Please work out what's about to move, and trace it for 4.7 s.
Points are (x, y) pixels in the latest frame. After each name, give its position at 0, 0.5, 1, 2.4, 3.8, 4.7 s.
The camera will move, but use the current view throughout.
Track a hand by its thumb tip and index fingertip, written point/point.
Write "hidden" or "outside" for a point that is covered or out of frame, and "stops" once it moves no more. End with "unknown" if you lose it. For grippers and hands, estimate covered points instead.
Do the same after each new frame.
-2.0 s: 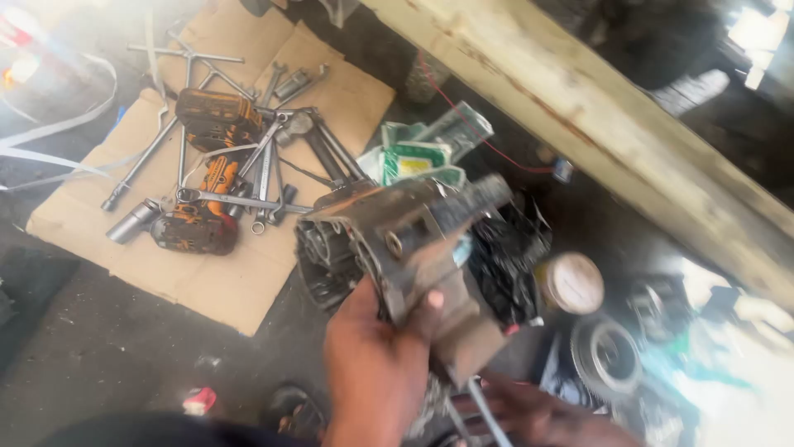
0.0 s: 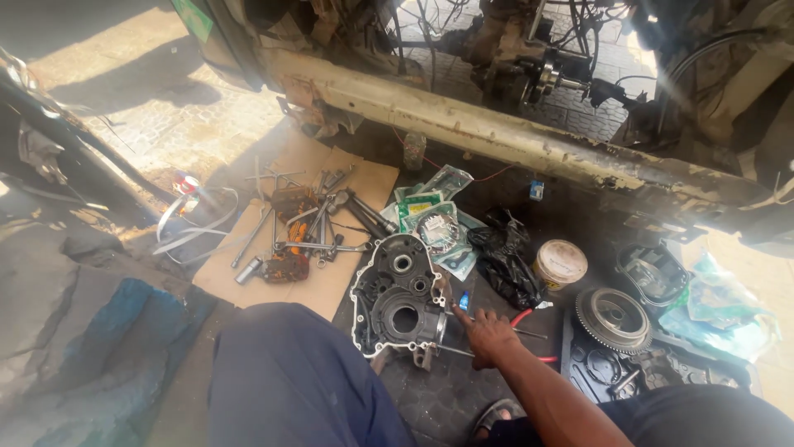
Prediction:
engine crankcase half with long studs: (399, 298) (399, 298) (399, 298) (428, 310) (429, 332) (435, 329)
red-handled pliers: (526, 333) (526, 333) (526, 333) (524, 307) (439, 286) (434, 282)
right hand: (478, 369)/(457, 301) (478, 337)/(471, 306) (518, 306)/(508, 304) (509, 307)/(500, 311) (440, 296)/(439, 264) (429, 285)/(430, 261)

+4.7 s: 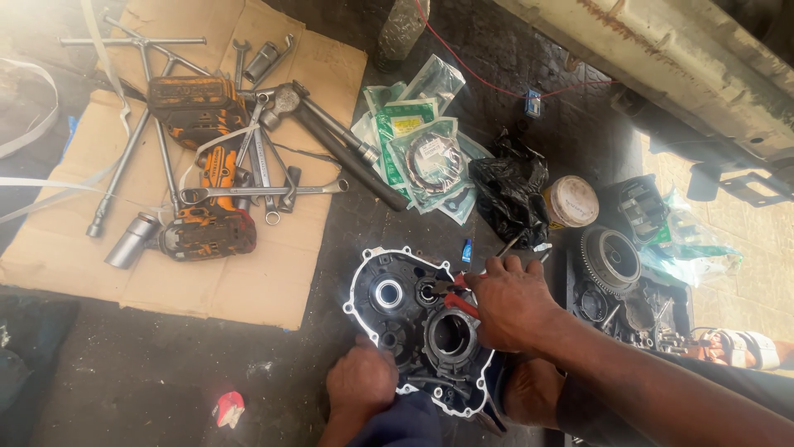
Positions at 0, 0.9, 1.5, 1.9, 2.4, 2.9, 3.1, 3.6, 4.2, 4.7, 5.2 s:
red-handled pliers: (457, 296) (443, 294) (438, 299) (445, 296) (431, 301) (424, 301) (423, 299) (425, 303) stops
right hand: (486, 329)/(470, 278) (467, 321)/(471, 291) (458, 324)/(464, 289) (470, 321)/(454, 276) (459, 320)/(459, 289) (451, 314)/(452, 283) (457, 315)/(455, 287) (451, 314)/(454, 291) (456, 314)/(455, 291) (462, 316)/(463, 297) (461, 316)/(460, 296)

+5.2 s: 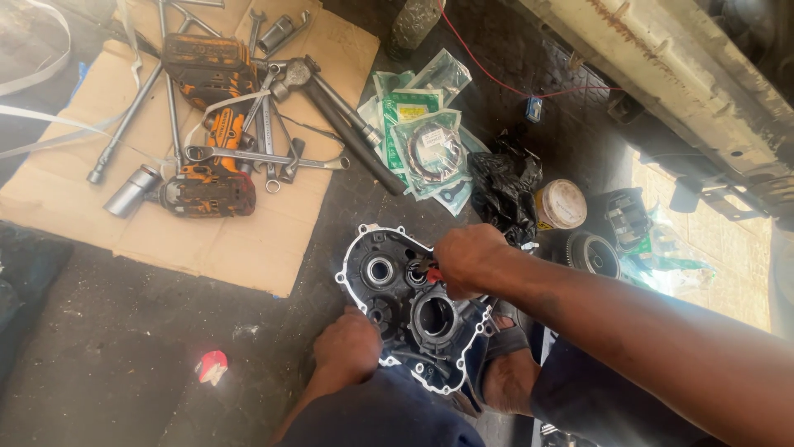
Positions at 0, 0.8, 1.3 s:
red-handled pliers: (433, 273) (437, 266) (460, 260)
left hand: (371, 321)/(350, 321) (375, 321)/(352, 323) (417, 269)/(400, 264)
right hand: (462, 288)/(461, 271) (463, 280)/(472, 264) (485, 294)/(465, 246)

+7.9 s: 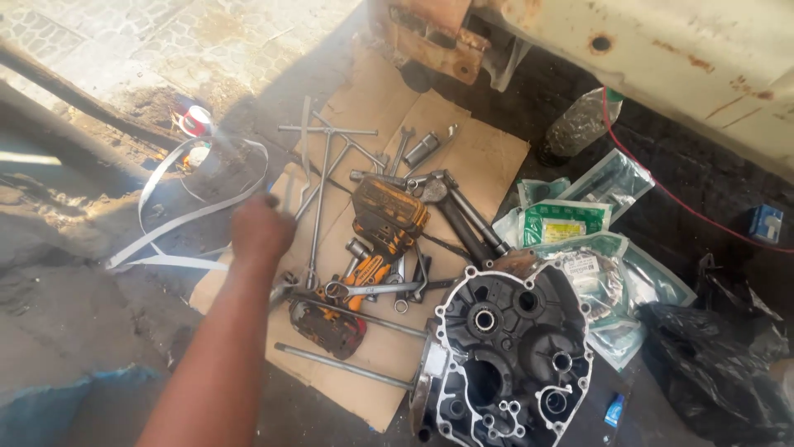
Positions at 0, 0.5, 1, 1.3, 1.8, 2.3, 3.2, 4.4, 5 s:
T-handle socket wrench: (320, 205) (303, 200) (202, 300) outside outside (577, 410) (635, 429) (653, 434) (561, 406)
long white plastic strap: (180, 223) (199, 219) (193, 292) (246, 371) (206, 367) (192, 312) stops
left hand: (293, 214)/(286, 201) (296, 218)/(295, 216) (214, 283)/(264, 290) outside outside (365, 404)/(361, 325) (377, 385)/(396, 327) (380, 387)/(394, 330) (388, 399)/(392, 331)

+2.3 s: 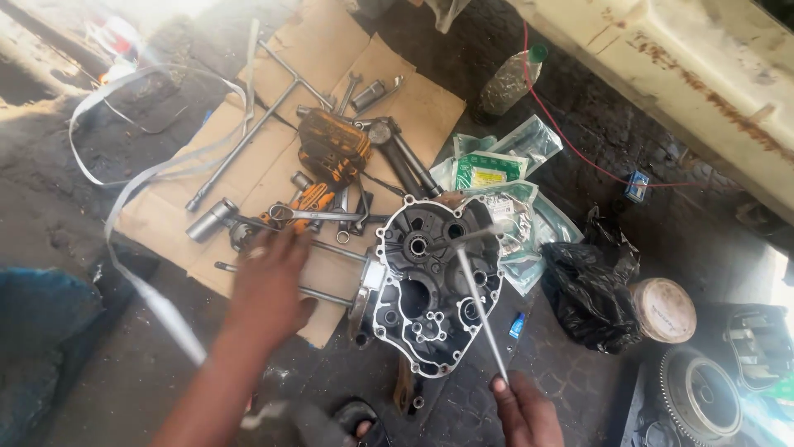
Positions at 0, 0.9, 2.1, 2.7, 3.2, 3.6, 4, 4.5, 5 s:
engine crankcase half with long studs: (434, 283) (432, 278) (431, 281) (428, 278) (431, 281) (416, 322) (402, 316) (408, 316) (410, 310)
T-handle socket wrench: (483, 313) (523, 320) (535, 319) (471, 311) (475, 313) (521, 353) (484, 363) (485, 356) (514, 344)
left hand: (305, 302)/(306, 232) (316, 290)/(337, 240) (319, 292)/(336, 242) (327, 301)/(334, 243) (317, 292)/(329, 241) (296, 377)/(309, 315) (302, 391)/(310, 324) (310, 380)/(333, 304) (316, 385)/(334, 309)
right hand: (501, 377)/(495, 387) (523, 359)/(514, 373) (526, 353)/(520, 363) (494, 361)/(501, 373) (497, 363)/(499, 369) (531, 405)/(522, 415) (509, 416)/(505, 426) (502, 409)/(500, 413) (507, 399)/(498, 402)

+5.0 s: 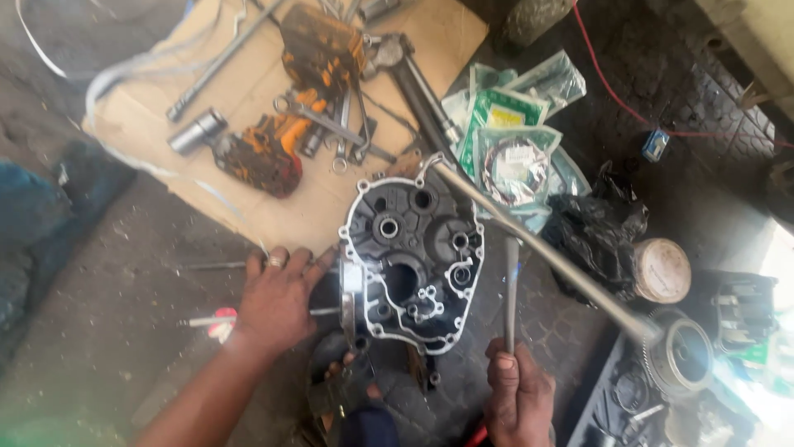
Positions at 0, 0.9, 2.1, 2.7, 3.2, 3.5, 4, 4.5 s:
T-handle socket wrench: (510, 304) hidden (510, 301) (485, 299) (467, 298) (453, 252) (382, 255) (367, 285)
ball-peen hammer with dark handle: (417, 99) (417, 99) (417, 99) (417, 99) (417, 99) (417, 99) (417, 109) (462, 125)
left hand: (308, 321)/(334, 249) (310, 320)/(335, 251) (304, 323)/(332, 256) (304, 326)/(331, 253) (303, 326)/(322, 254) (415, 304)/(404, 295) (334, 284)/(334, 288) (325, 312)/(317, 325)
right hand: (497, 355)/(487, 356) (533, 360)/(512, 357) (517, 352)/(515, 353) (519, 362)/(505, 358) (484, 362)/(479, 366) (441, 350)/(432, 345) (452, 175)/(464, 165) (485, 191)/(500, 217)

